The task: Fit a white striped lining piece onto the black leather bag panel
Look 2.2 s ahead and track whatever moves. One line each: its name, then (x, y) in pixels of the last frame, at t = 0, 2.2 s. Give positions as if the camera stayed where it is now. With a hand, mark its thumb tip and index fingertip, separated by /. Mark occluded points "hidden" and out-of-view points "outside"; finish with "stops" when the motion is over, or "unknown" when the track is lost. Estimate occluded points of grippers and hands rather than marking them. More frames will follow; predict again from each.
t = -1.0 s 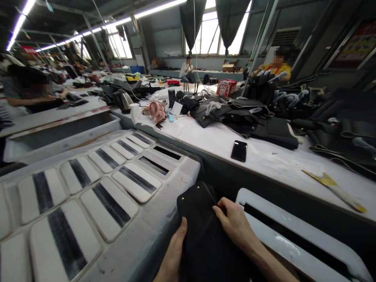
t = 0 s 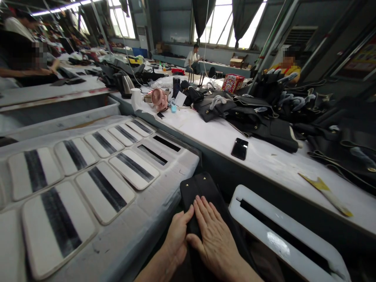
left hand: (197, 206)/(200, 209) (199, 209)/(197, 200)
right hand: (189, 240)/(194, 207) (236, 209)/(240, 223)

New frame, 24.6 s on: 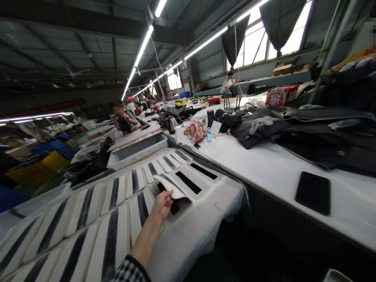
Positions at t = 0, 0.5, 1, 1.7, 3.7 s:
white lining piece with black stripe: (172, 187) (175, 189) (158, 193) hidden hidden
left hand: (172, 187)/(173, 189) (172, 189)/(173, 192) (148, 192)/(143, 196) unknown

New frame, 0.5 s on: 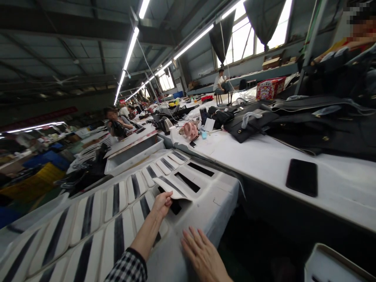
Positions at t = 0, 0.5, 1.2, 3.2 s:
white lining piece with black stripe: (172, 189) (155, 194) hidden hidden
left hand: (169, 189)/(170, 192) (145, 194)/(140, 198) unknown
right hand: (190, 255)/(181, 241) (196, 246)/(191, 235) (185, 250)/(186, 232) unknown

